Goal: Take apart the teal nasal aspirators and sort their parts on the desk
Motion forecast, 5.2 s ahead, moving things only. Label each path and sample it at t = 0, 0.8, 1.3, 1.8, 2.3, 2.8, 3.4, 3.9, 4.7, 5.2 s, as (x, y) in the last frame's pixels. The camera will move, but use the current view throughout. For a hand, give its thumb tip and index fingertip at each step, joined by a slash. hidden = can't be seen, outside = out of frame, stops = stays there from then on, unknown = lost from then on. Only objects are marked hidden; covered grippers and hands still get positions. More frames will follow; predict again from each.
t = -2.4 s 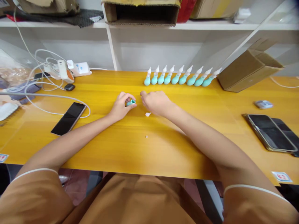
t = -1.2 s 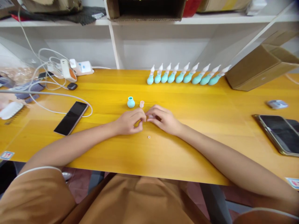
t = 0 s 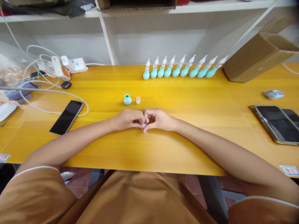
white nozzle tip: (143, 125) (145, 126) (145, 124) (145, 123) (145, 118) (146, 100) stops
teal aspirator bulb: (146, 75) (146, 75) (146, 75) (146, 75) (146, 75) (146, 75) (146, 75) (145, 72) (140, 124) (140, 125)
clear plastic collar: (147, 69) (147, 69) (147, 69) (147, 69) (147, 69) (147, 69) hidden hidden hidden (152, 123)
left hand: (146, 129)/(143, 126) (147, 131)/(141, 127) (147, 129)/(140, 125) (147, 128)/(140, 123) (147, 121)/(144, 119) (138, 112)/(140, 115) (140, 116)/(141, 119) (140, 115)/(141, 118) (141, 127)/(145, 123) (141, 129)/(143, 124)
right hand: (144, 133)/(149, 122) (151, 140)/(149, 125) (149, 120)/(151, 127) (152, 115)/(152, 126) (142, 126)/(146, 118) (146, 103)/(145, 97) (151, 75)/(145, 70) (151, 66)/(145, 63) (147, 125)/(146, 122) (143, 131)/(145, 122)

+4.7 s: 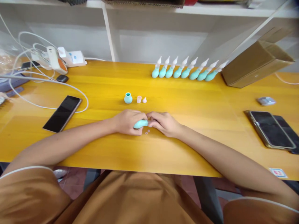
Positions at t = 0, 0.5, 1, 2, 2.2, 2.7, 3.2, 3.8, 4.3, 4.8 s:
clear plastic collar: hidden (152, 123) (152, 124) (151, 125) (151, 129) (152, 131) (151, 131) (149, 130) stops
white nozzle tip: hidden hidden hidden (153, 122) (153, 124) (151, 124) (150, 124) (147, 124) stops
left hand: (141, 127)/(145, 123) (141, 129)/(143, 124) (141, 129)/(144, 124) (151, 126)/(150, 119) (153, 130)/(151, 123) (153, 132)/(153, 124) (150, 130)/(149, 125) (146, 129)/(146, 125) (144, 128)/(146, 120) (147, 127)/(145, 121)
right hand: (148, 125)/(146, 122) (143, 131)/(144, 122) (143, 134)/(146, 123) (149, 110)/(145, 112) (148, 110)/(144, 113) (141, 119)/(141, 113) (152, 116)/(146, 109) (154, 123)/(145, 116) (147, 124)/(145, 115) (149, 128)/(147, 123)

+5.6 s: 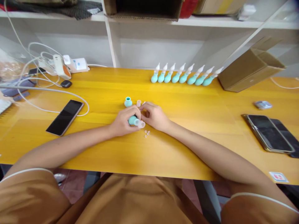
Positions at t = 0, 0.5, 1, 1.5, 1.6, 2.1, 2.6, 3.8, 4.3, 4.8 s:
teal aspirator bulb: (133, 121) (137, 119) (133, 114) (125, 106) (125, 107) (129, 110) hidden hidden hidden hidden
clear plastic collar: (141, 124) (147, 121) (154, 108) (150, 110) (149, 110) (146, 111) (144, 116) hidden hidden (139, 113)
white nozzle tip: hidden hidden hidden (138, 112) (138, 112) (138, 112) hidden (148, 113) (147, 113) (145, 113)
left hand: (143, 122)/(138, 121) (144, 120)/(140, 117) (145, 118)/(136, 113) (133, 110)/(129, 106) (131, 111)/(128, 108) (130, 111)/(129, 109) (142, 119)/(141, 113) (141, 112)/(140, 111) (139, 113)/(139, 112) (141, 116)/(142, 107)
right hand: (140, 115)/(139, 113) (137, 126)/(152, 125) (156, 99)/(155, 114) (142, 115)/(153, 114) (142, 116)/(152, 113) (142, 115)/(148, 111) (143, 118)/(149, 120) (153, 113)/(145, 116) (151, 115)/(143, 117) (157, 75)/(154, 68)

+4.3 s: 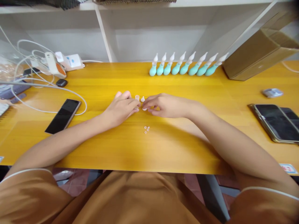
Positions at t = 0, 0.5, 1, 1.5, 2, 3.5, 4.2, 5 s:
teal nasal aspirator: (153, 71) (153, 71) (152, 75) (144, 115) (144, 121) stops
white nozzle tip: (156, 58) (157, 59) (157, 60) (152, 111) hidden hidden hidden hidden
left hand: (137, 109)/(136, 108) (138, 112)/(139, 103) (133, 97)/(133, 96) (142, 119)/(147, 114) (141, 123)/(144, 122) (141, 124)/(143, 122) (146, 126)/(143, 122) (145, 126)/(144, 122)
right hand: (149, 111)/(141, 113) (154, 67)/(150, 60) (160, 60)/(151, 60) (156, 106)/(151, 108) (146, 123)/(150, 122) (143, 125)/(150, 122) stops

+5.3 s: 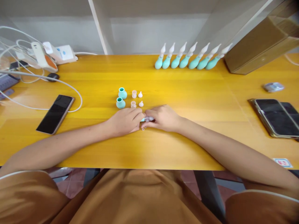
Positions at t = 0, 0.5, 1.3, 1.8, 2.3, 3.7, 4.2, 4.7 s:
small clear ring: hidden hidden hidden (156, 138) (151, 134) (148, 130) stops
left hand: (143, 123)/(140, 118) (141, 122)/(141, 119) (139, 121)/(141, 119) stops
right hand: (140, 125)/(147, 120) (141, 123)/(147, 120) (143, 129)/(147, 120) (148, 117)/(158, 120) (152, 136)/(163, 129) (148, 126)/(156, 125) (152, 125)/(161, 123) (149, 125)/(157, 125)

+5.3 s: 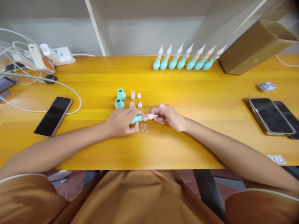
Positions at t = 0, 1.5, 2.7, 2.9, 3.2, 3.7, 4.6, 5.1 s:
teal nasal aspirator: (137, 119) (136, 124) (133, 122) (134, 121) (134, 120) (137, 129) (139, 138) (137, 127)
white nozzle tip: (151, 116) hidden hidden hidden hidden (150, 105) stops
left hand: (135, 120)/(142, 116) (142, 129)/(144, 117) (141, 127)/(142, 116) (142, 126)/(142, 115) (141, 123)/(141, 115) (143, 130)/(145, 126) (144, 139)/(145, 135) (140, 130)/(141, 124)
right hand: (156, 107)/(158, 121) (143, 120)/(146, 125) (145, 134)/(144, 123) (147, 129)/(146, 119) (148, 115)/(145, 115) (148, 110)/(149, 105) (148, 104)/(149, 103) (147, 136)/(158, 127)

